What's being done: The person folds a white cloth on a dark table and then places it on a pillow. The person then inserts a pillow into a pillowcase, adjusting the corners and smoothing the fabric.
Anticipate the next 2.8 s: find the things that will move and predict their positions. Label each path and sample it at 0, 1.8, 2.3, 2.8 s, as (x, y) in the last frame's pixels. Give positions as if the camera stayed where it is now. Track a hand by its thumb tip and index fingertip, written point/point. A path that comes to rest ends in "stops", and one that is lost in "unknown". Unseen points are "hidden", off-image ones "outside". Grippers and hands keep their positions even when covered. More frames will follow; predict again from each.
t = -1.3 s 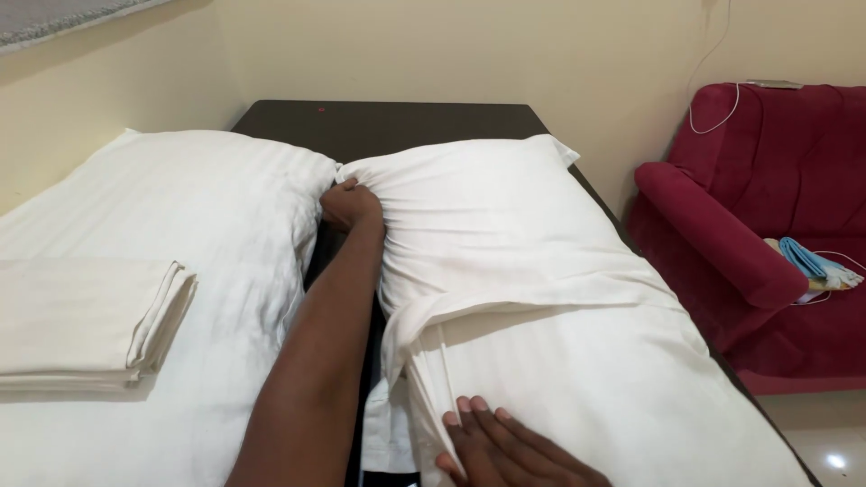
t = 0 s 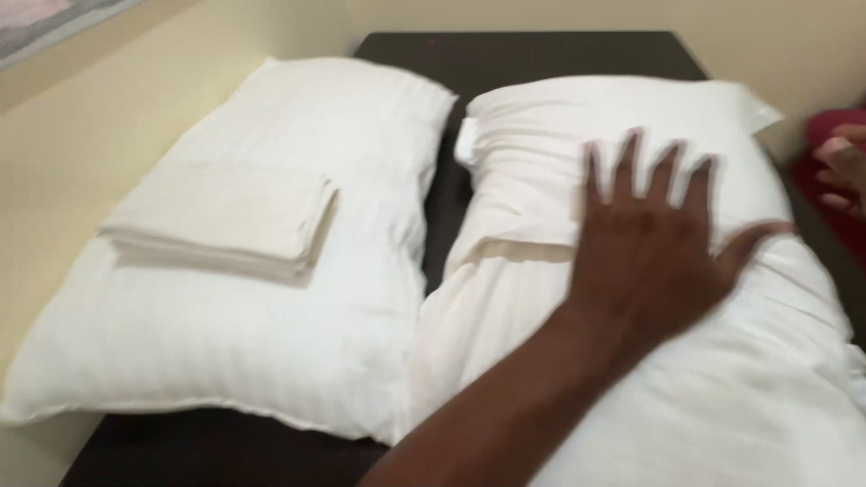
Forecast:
white pillow in pillowcase: (636, 277) (525, 228) (524, 225) (550, 230)
left hand: (751, 222)/(675, 160) (648, 280)/(547, 149) (639, 255)/(551, 155) (645, 251)/(538, 134)

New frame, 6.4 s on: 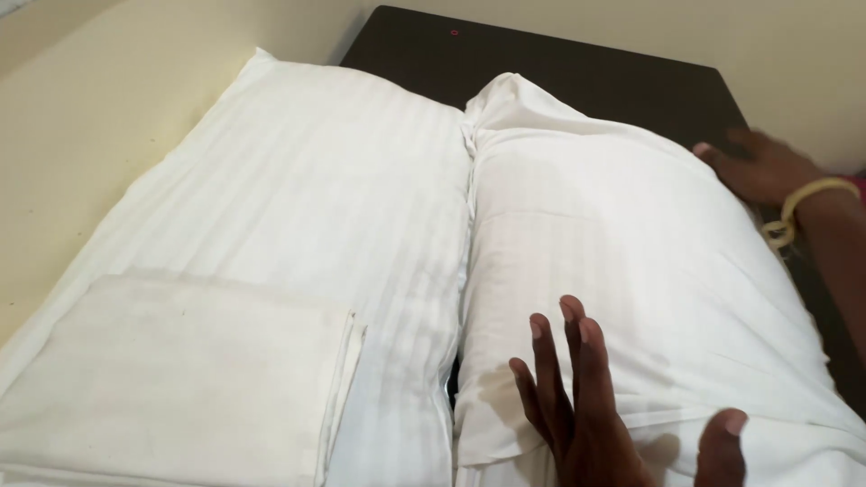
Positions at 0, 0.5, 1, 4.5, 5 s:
white pillow in pillowcase: (636, 345) (629, 357) (629, 352) (596, 329) (605, 342)
right hand: (680, 143)/(702, 144) (712, 173)/(717, 195) (725, 157)/(731, 183) (494, 158)/(516, 142) unknown

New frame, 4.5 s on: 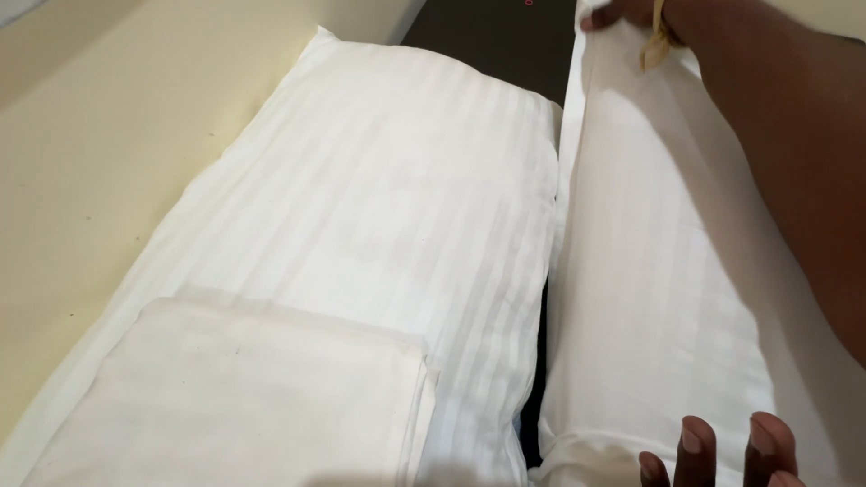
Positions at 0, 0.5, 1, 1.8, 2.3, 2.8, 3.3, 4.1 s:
white pillow in pillowcase: (704, 345) (713, 361) (723, 376) (728, 397) (725, 395) (736, 403) (740, 390) (779, 432)

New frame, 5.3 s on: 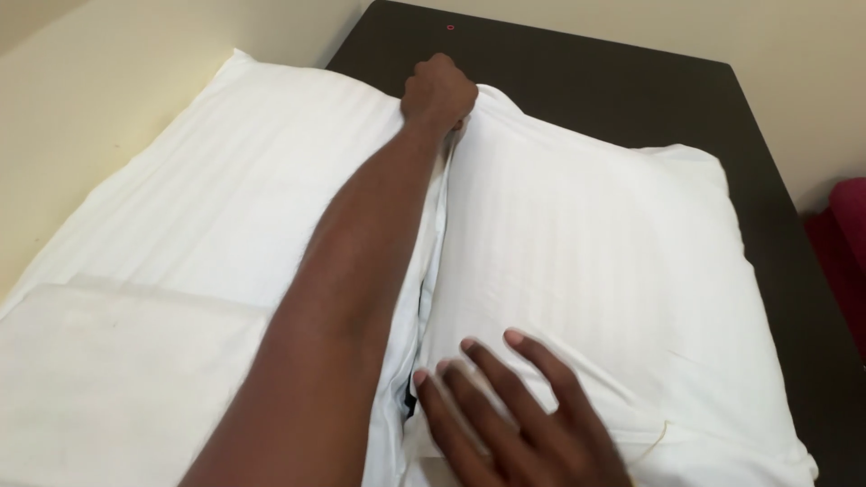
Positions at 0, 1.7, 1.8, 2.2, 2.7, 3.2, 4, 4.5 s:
white pillow in pillowcase: (595, 338) (590, 330) (601, 336) (615, 337) (599, 325) (600, 304) (587, 317) (591, 306)
left hand: (462, 90)/(455, 85) (508, 78)/(470, 71) (549, 96)/(491, 85) (601, 137)/(523, 124) (626, 164)/(567, 120) (623, 186)/(563, 144) (624, 190)/(556, 159) (622, 180)/(553, 149)

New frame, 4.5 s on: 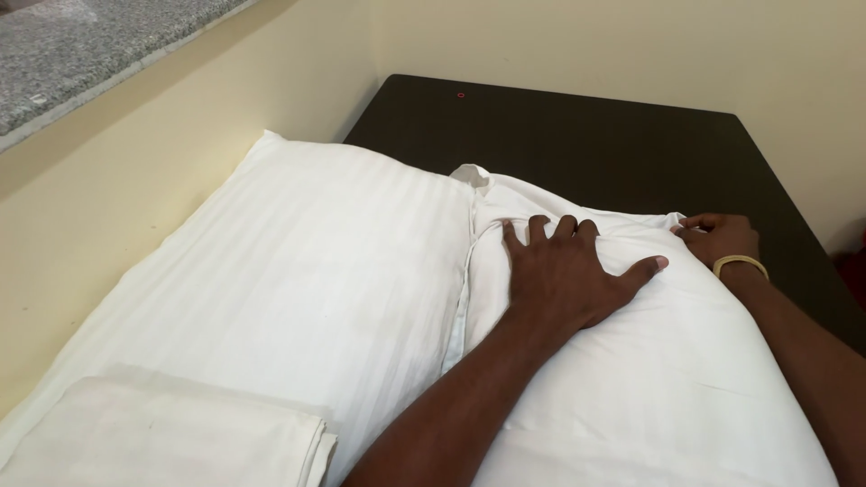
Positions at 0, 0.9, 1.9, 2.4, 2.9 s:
white pillow in pillowcase: (636, 392) (625, 410) (633, 403) (638, 396) (646, 385)
left hand: (660, 270)/(578, 232) (771, 285)/(722, 253) (737, 236)/(731, 235) (756, 218)/(759, 214) (795, 160)/(807, 150)
right hand: (672, 233)/(684, 230) (714, 318)/(734, 308) (716, 359)/(739, 314) (764, 467)/(727, 408) (844, 466)/(813, 414)

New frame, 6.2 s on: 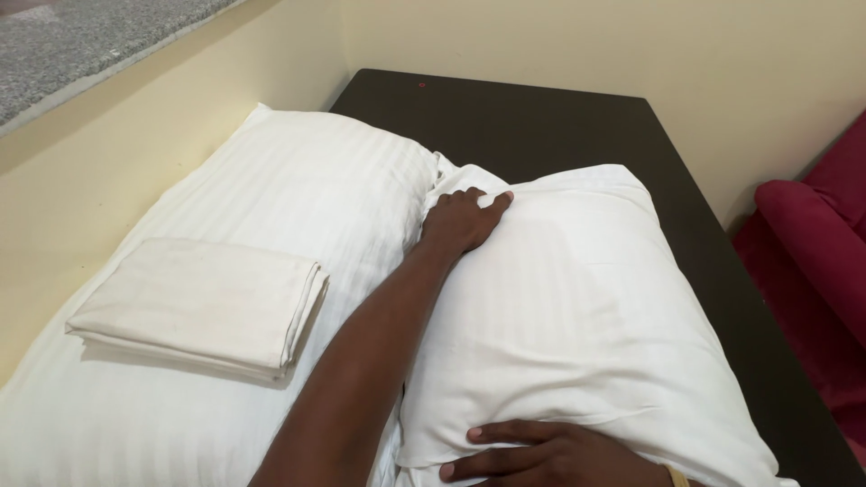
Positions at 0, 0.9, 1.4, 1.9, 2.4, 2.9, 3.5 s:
white pillow in pillowcase: (568, 358) (554, 350) (556, 335) (566, 331) (552, 340) (561, 325) (565, 329)
left hand: (507, 198)/(479, 195) (459, 170)/(441, 167) (447, 185)/(439, 181) (442, 174)/(432, 184) (430, 172)/(422, 184) (469, 179)/(453, 162) (460, 187)/(456, 184)
right hand: outside (525, 304)/(536, 251) (434, 334)/(475, 258) (453, 338)/(460, 273) (529, 266)/(510, 243) (559, 191)/(583, 190) (480, 245)/(472, 187)

